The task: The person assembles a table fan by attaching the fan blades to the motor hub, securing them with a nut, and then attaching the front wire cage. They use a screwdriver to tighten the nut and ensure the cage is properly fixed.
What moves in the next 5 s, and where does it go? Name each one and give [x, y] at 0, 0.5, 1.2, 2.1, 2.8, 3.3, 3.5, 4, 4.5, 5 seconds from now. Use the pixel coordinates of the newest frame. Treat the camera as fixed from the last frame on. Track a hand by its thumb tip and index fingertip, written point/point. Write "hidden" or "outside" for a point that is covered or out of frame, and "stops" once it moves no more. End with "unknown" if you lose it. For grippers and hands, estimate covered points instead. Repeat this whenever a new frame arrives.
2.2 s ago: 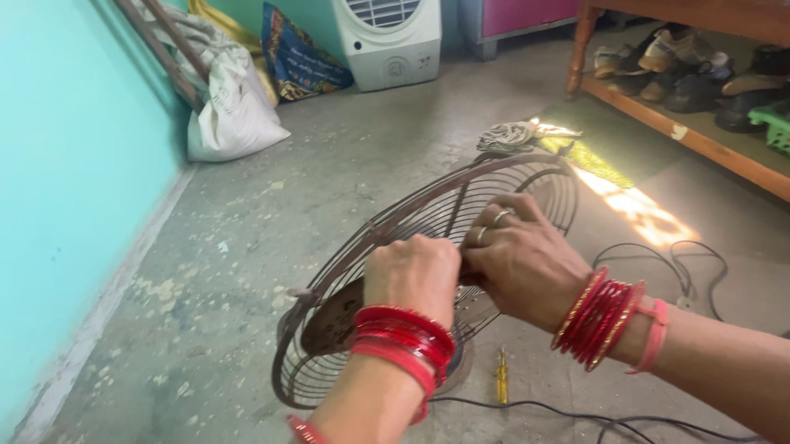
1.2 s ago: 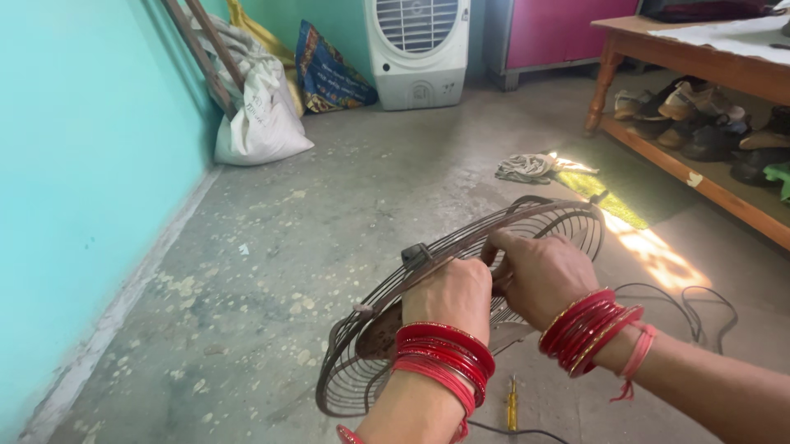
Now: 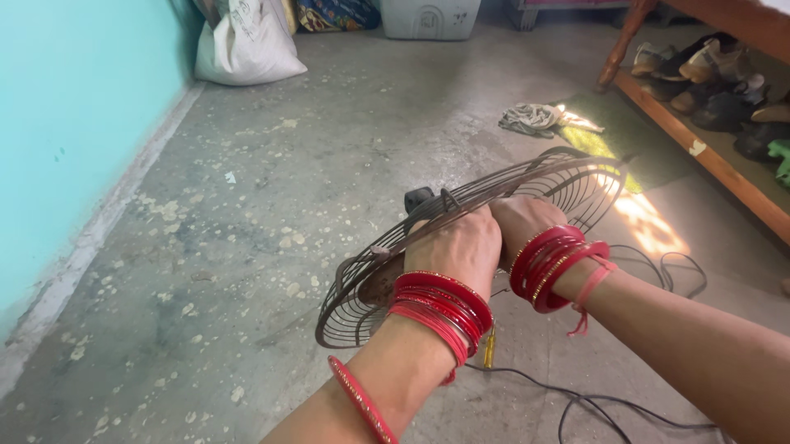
left hand: [469, 227]/[471, 220] [474, 223]/[483, 198] [486, 224]/[500, 195] [487, 249]/[524, 212] [491, 251]/[517, 225] [487, 259]/[507, 224] [486, 262]/[508, 226] [489, 262]/[509, 227] [485, 241]/[509, 220] [496, 236]/[511, 222]
right hand: [494, 244]/[503, 234] [492, 250]/[497, 237] [491, 252]/[494, 232] [495, 276]/[490, 255] [504, 282]/[499, 268] [521, 278]/[516, 264] [523, 276]/[518, 265] [510, 240]/[510, 236] [498, 253]/[495, 243] [482, 253]/[480, 238]

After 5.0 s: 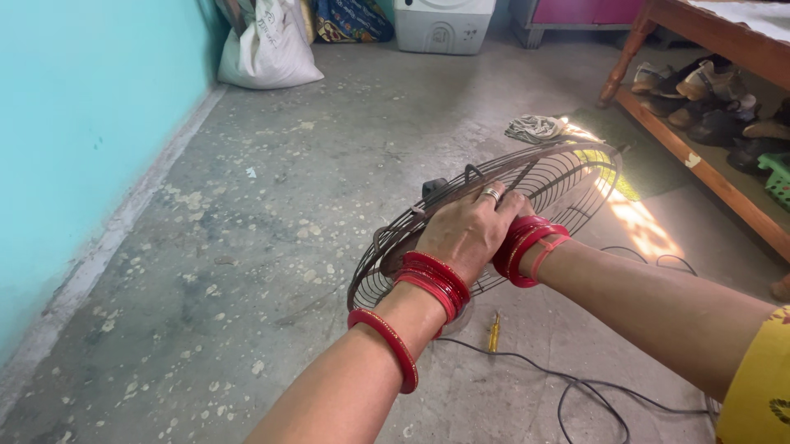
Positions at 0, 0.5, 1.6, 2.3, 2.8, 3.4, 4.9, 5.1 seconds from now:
table fan with wire cage and metal blades: [481, 231] [477, 230] [474, 233] [474, 234] [466, 227] [447, 221] [454, 228] [454, 228]
left hand: [497, 214]/[510, 202] [481, 213]/[501, 189] [481, 214]/[504, 187] [482, 215]/[503, 189] [501, 214]/[523, 185] [497, 198]/[498, 188] [548, 296]/[568, 276] [535, 322]/[551, 290]
right hand: [484, 238]/[483, 226] [483, 239]/[483, 225] [486, 238]/[480, 221] [480, 249]/[478, 230] [483, 250]/[473, 228] [466, 237]/[472, 224] [522, 311]/[520, 283] [537, 343]/[529, 335]

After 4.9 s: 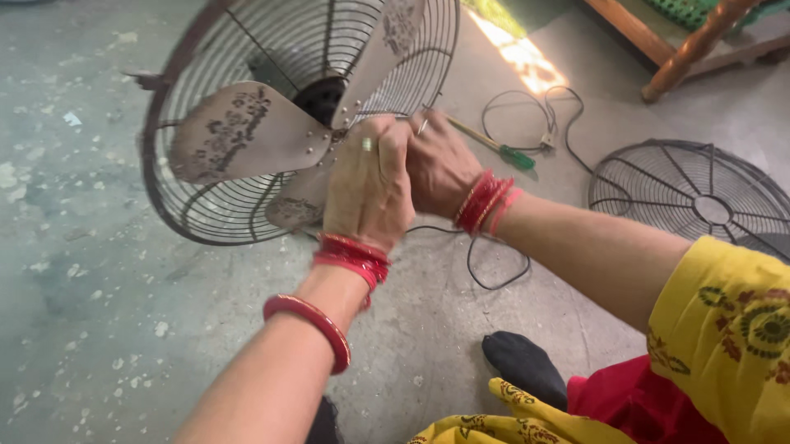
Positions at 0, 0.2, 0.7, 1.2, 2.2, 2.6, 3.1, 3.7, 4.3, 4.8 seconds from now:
table fan with wire cage and metal blades: [315, 117] [315, 117] [315, 117] [315, 117] [325, 112] [336, 110] [336, 117] [334, 116] stops
small yellow screwdriver: hidden hidden [418, 181] [442, 163] [338, 62] [331, 45] [337, 60] [340, 75] [330, 75] hidden
left hand: [395, 157]/[403, 126] [415, 189]/[421, 151] [410, 202]/[405, 168] [396, 162]/[402, 125] [308, 94]/[315, 88] [313, 72]/[318, 63] [311, 61]/[318, 76] [311, 67]/[319, 88] [316, 59]/[319, 72] [341, 69]/[312, 56]
right hand: [390, 182]/[379, 152] [432, 209]/[424, 203] [417, 214]/[418, 212] [429, 146]/[424, 151] [336, 26]/[323, 12] [333, 10]/outside [334, 29]/[328, 17] [334, 41]/[329, 33] [325, 43]/[325, 28] [325, 44]/[334, 44]

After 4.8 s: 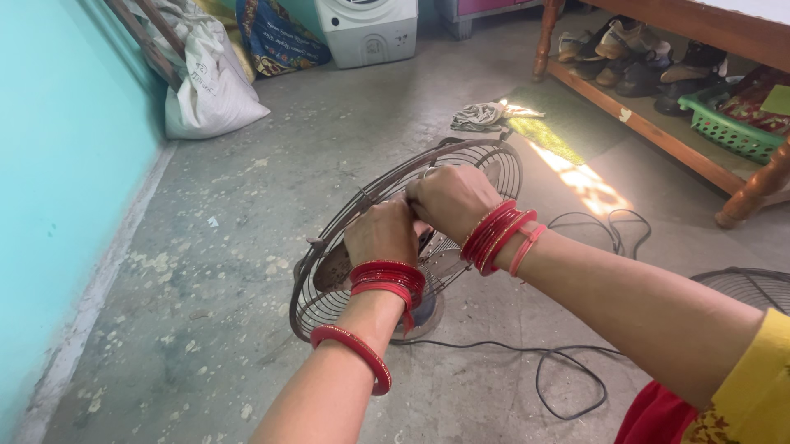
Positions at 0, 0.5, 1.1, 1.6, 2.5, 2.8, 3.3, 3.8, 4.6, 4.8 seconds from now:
left hand: [426, 220]/[406, 211] [418, 224]/[401, 190] [419, 226]/[400, 179] [423, 227]/[399, 177] [423, 224]/[399, 179] [416, 223]/[398, 196] [390, 222]/[398, 207] [401, 221]/[404, 183] [383, 233]/[383, 233] [377, 235]/[380, 238]
right hand: [417, 205]/[422, 204] [419, 208]/[415, 196] [417, 211]/[407, 199] [421, 212]/[409, 199] [418, 219]/[416, 197] [418, 219]/[414, 204] [431, 221]/[425, 221] [438, 220]/[434, 210] [432, 232]/[431, 227] [418, 229]/[416, 228]

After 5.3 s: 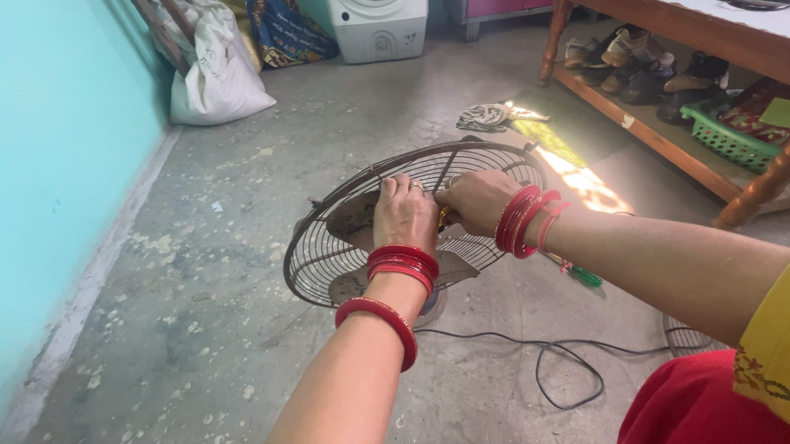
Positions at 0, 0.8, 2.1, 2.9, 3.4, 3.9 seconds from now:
small yellow screwdriver: [443, 216] [434, 226] [437, 216] [435, 227] [427, 232] [434, 222]
left hand: [421, 215]/[418, 204] [416, 204]/[412, 198] [419, 200]/[417, 192] [415, 202]/[416, 196] [408, 200]/[410, 176] [400, 196]/[409, 168]
right hand: [453, 221]/[442, 211] [449, 220]/[451, 216] [443, 207]/[445, 202] [456, 219]/[453, 210] [441, 219]/[444, 217] [448, 223]/[454, 217]

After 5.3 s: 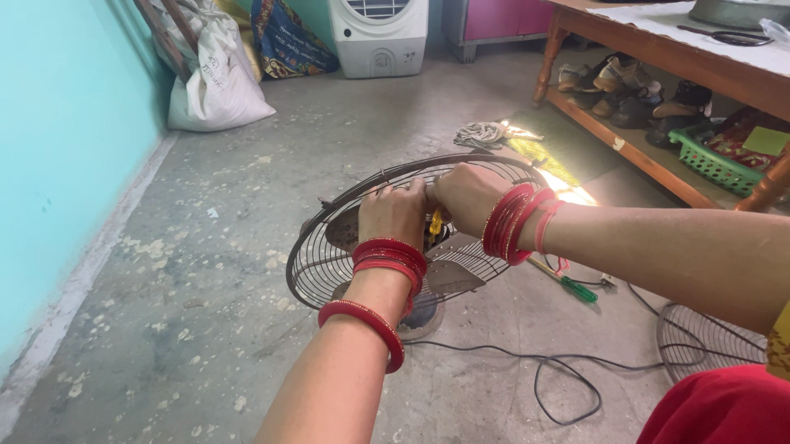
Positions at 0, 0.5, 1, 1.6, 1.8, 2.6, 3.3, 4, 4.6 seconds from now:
small yellow screwdriver: [436, 223] [432, 228] [439, 226] [438, 223] [437, 225] [424, 237] [426, 229] [428, 220] [442, 222]
left hand: [411, 203]/[417, 187] [410, 213]/[414, 203] [413, 207]/[411, 206] [416, 219]/[416, 217] [417, 217]/[418, 216] [400, 214]/[405, 205] [394, 211]/[406, 175] [408, 206]/[413, 184] [424, 204]/[437, 175]
right hand: [454, 211]/[438, 215] [455, 215]/[425, 220] [458, 210]/[429, 216] [454, 213]/[431, 210] [451, 215]/[435, 212] [442, 228]/[429, 230] [436, 249]/[434, 239] [449, 210]/[422, 206] [471, 214]/[461, 214]

